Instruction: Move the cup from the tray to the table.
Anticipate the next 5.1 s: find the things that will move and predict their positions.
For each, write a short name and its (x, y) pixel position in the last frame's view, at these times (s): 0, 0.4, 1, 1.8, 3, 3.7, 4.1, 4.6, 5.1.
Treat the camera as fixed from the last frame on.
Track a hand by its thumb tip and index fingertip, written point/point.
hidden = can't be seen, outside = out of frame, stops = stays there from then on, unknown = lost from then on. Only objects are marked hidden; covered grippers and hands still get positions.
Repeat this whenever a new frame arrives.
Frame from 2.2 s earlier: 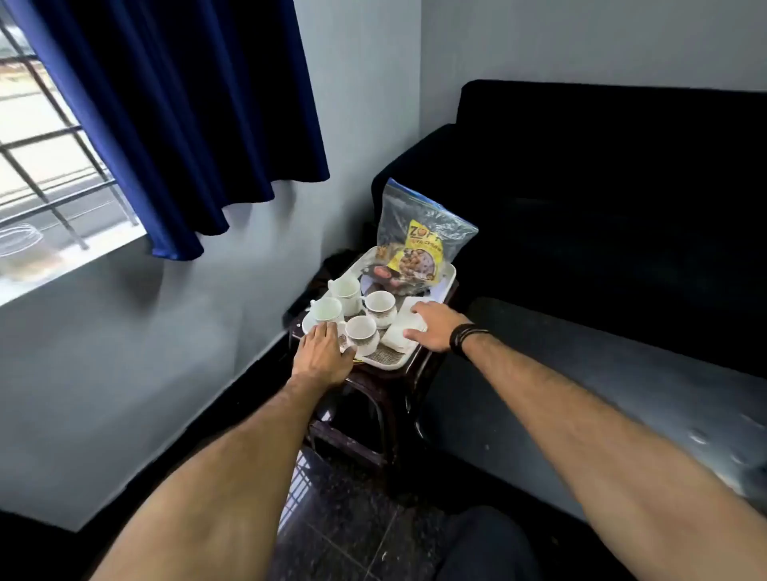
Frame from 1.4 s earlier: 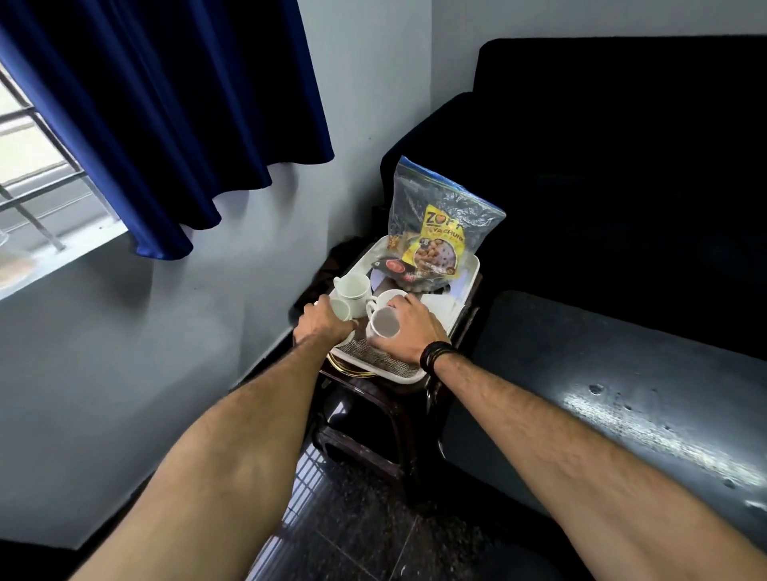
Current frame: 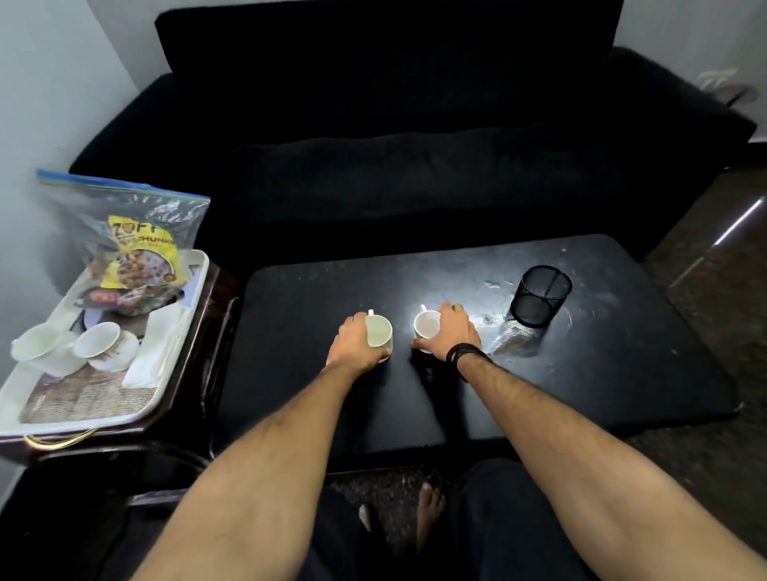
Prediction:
pale green mug: (46, 349) (46, 349) (46, 349) (47, 339) (358, 266) (382, 289) (380, 288) stops
white patterned cup: (105, 346) (105, 346) (105, 346) (97, 345) (425, 252) (421, 286) stops
left hand: (390, 347)/(368, 324) (396, 347)/(376, 324) (182, 335)/(161, 315) (70, 331)/(17, 346) (373, 273)/(351, 259) (393, 297)/(372, 271) (394, 293)/(362, 263) (282, 293)/(248, 276) (124, 374)/(102, 365)
right hand: (410, 344)/(440, 316) (410, 341)/(445, 313) (248, 304)/(269, 281) (90, 364)/(99, 327) (405, 259)/(441, 241) (405, 293)/(438, 274) (399, 288)/(438, 275) (336, 257)/(364, 239) (174, 334)/(199, 309)

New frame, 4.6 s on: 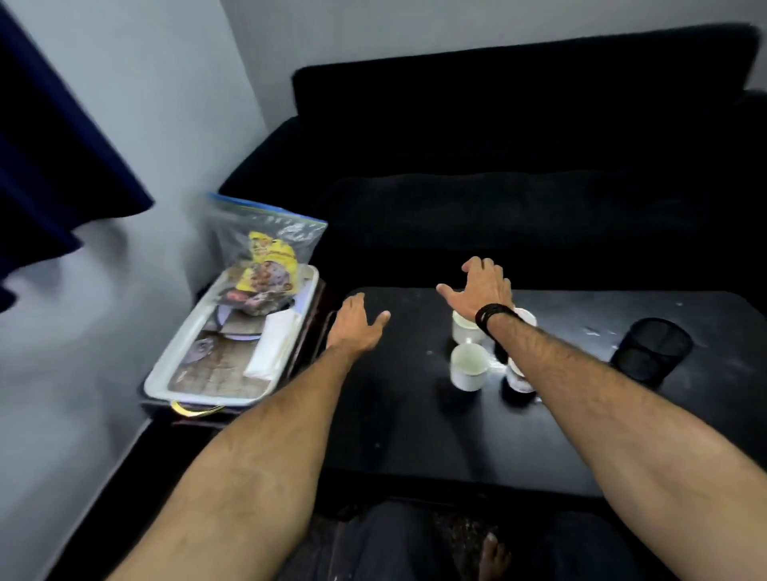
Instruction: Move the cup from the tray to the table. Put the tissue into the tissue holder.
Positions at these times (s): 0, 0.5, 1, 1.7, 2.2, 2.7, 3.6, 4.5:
folded white tissue: (271, 344) (271, 344) (270, 345) (298, 301) (524, 307) (613, 411) (599, 396) (637, 391)
left hand: (386, 312)/(357, 293) (249, 363)/(233, 353) (256, 369)/(247, 362) (256, 350)/(231, 349) (445, 352)/(421, 332) (558, 442)/(536, 408) (577, 432)/(560, 392) (579, 434)/(564, 397)
right hand: (439, 285)/(466, 271) (294, 335)/(314, 317) (265, 337)/(288, 310) (308, 290)/(317, 278) (535, 293)/(551, 282) (614, 391)/(622, 375) (599, 393)/(605, 398) (639, 390)/(642, 388)

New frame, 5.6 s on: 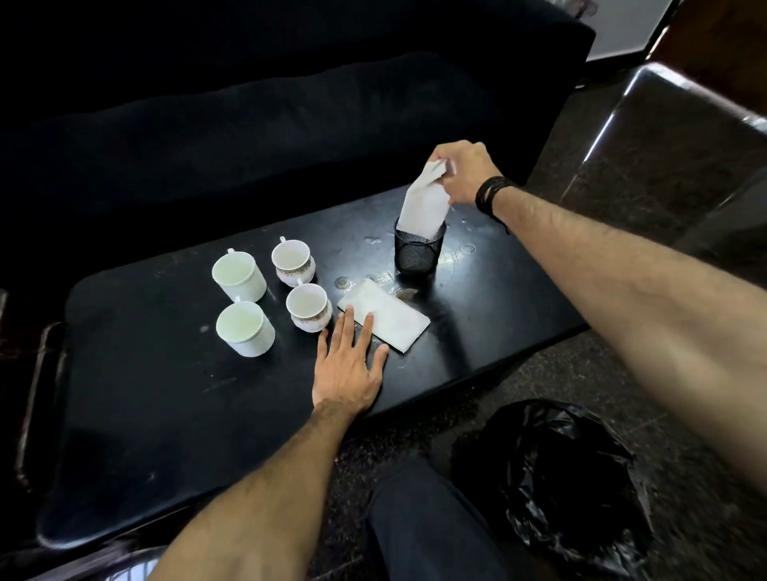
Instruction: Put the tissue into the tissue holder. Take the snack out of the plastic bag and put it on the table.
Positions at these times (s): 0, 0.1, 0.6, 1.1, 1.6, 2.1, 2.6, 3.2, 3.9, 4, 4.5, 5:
folded white tissue: (424, 204) (429, 205) (416, 218) stops
folded white tissue: (386, 314) (386, 314) (386, 314) (386, 314) (387, 285) (432, 182) (425, 204) (413, 211) (425, 209) stops
left hand: (382, 346)/(366, 312) (382, 345)/(366, 311) (381, 345)/(364, 311) (381, 345)/(361, 311) (380, 345)/(356, 311) (380, 345)/(357, 311) (381, 345)/(357, 311) (380, 345)/(357, 311) (381, 339)/(358, 301) (356, 321)/(332, 280) outside outside
right hand: (445, 181)/(429, 176) (447, 181)/(432, 175) (426, 215)/(426, 191) (407, 297)/(429, 297) (415, 275)/(416, 268) (457, 135)/(444, 133) (429, 167)/(419, 166) (415, 215)/(415, 182) (376, 216)/(383, 162) (347, 222)/(354, 164) (30, 333)/(16, 244) outside

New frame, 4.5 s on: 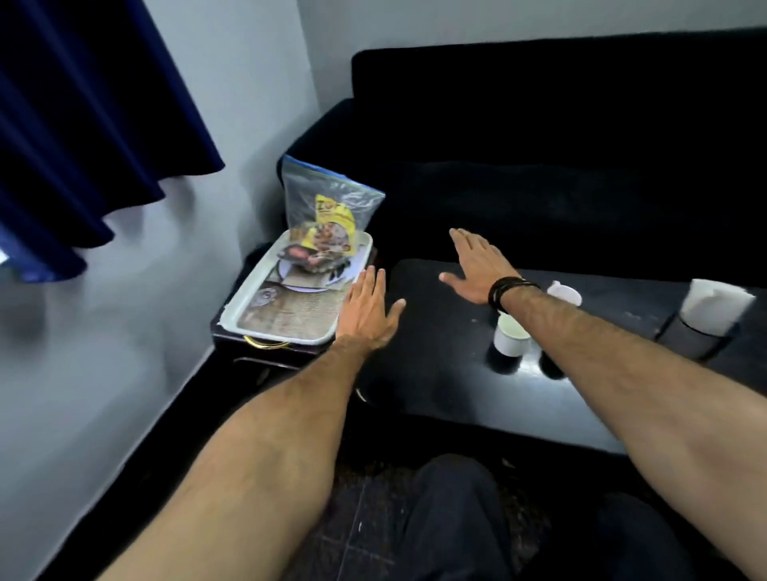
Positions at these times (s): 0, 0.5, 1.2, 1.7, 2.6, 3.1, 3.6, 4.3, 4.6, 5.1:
clear zip bag with blue seal: (326, 216) (326, 216) (314, 211) (364, 134) (409, 304) (436, 303) (434, 304) (434, 306) (440, 309) (439, 299)
yellow snack packet: (331, 226) (331, 226) (316, 239) (368, 174) (416, 337) (442, 335) (441, 341) (434, 334) (443, 349) (444, 335)
orange and dark snack packet: hidden hidden hidden hidden hidden hidden hidden hidden (449, 315) (447, 297)
left hand: (400, 300)/(376, 270) (337, 287)/(315, 270) (340, 293)/(322, 277) (344, 282)/(315, 270) (404, 269)/(400, 292) (433, 273)/(442, 286) (435, 278)/(438, 295) (394, 299)/(391, 316) (436, 299)/(422, 315) (387, 262)/(380, 273)
right hand: (442, 273)/(456, 228) (361, 250)/(384, 232) (324, 210)/(333, 215) (383, 127)/(381, 127) (423, 333)/(417, 294) (438, 281)/(442, 282) (446, 284)/(448, 292) (483, 289)/(488, 285) (435, 277)/(442, 279) (496, 247)/(504, 249)

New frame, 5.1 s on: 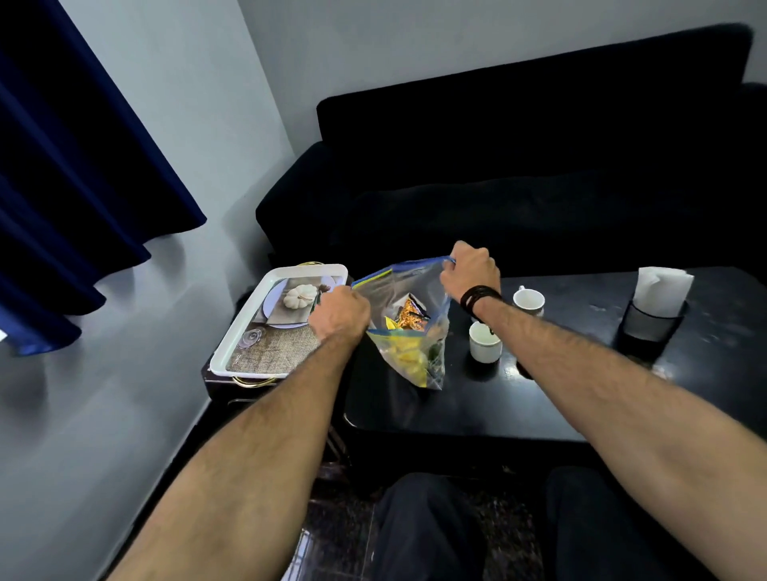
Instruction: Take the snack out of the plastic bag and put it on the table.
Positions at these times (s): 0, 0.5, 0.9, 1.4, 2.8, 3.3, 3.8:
clear zip bag with blue seal: (407, 317) (412, 316) (405, 330) (397, 325) (369, 331) (382, 339) (389, 346)
yellow snack packet: (406, 351) (403, 356) (393, 370) (391, 376) (428, 335) (430, 330) (430, 330)
orange and dark snack packet: (410, 315) (412, 319) (407, 329) (401, 318) (367, 333) (368, 347) (372, 351)
left hand: (350, 290)/(348, 302) (370, 313)/(355, 302) (381, 312)/(367, 300) (380, 333)/(366, 314) (329, 310)/(332, 325) (351, 308)/(349, 335) (358, 318)/(351, 344)
right hand: (447, 264)/(455, 264) (448, 290)/(455, 264) (404, 304)/(404, 302) (389, 338)/(390, 331) (432, 305)/(443, 292) (385, 329)/(389, 330) (390, 353)/(393, 337)

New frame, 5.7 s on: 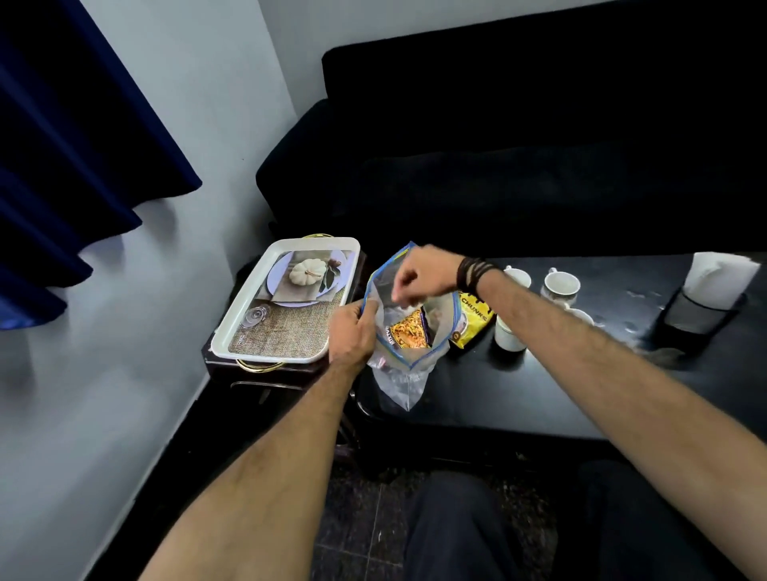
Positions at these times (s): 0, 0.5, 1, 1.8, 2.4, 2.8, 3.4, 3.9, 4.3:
clear zip bag with blue seal: (410, 332) (427, 328) (433, 318) (291, 263) (332, 272) (373, 270) (345, 239) (435, 218) (475, 228)
orange and dark snack packet: (407, 332) (411, 324) (415, 317) (448, 285) (422, 337) stops
left hand: (373, 298)/(376, 322) (383, 333)/(380, 348) (381, 326)/(381, 349) (263, 322)/(269, 313) (314, 297)/(307, 307) (361, 288)/(356, 281) (339, 259)/(332, 238) (433, 216)/(449, 219) (464, 241)/(440, 186)

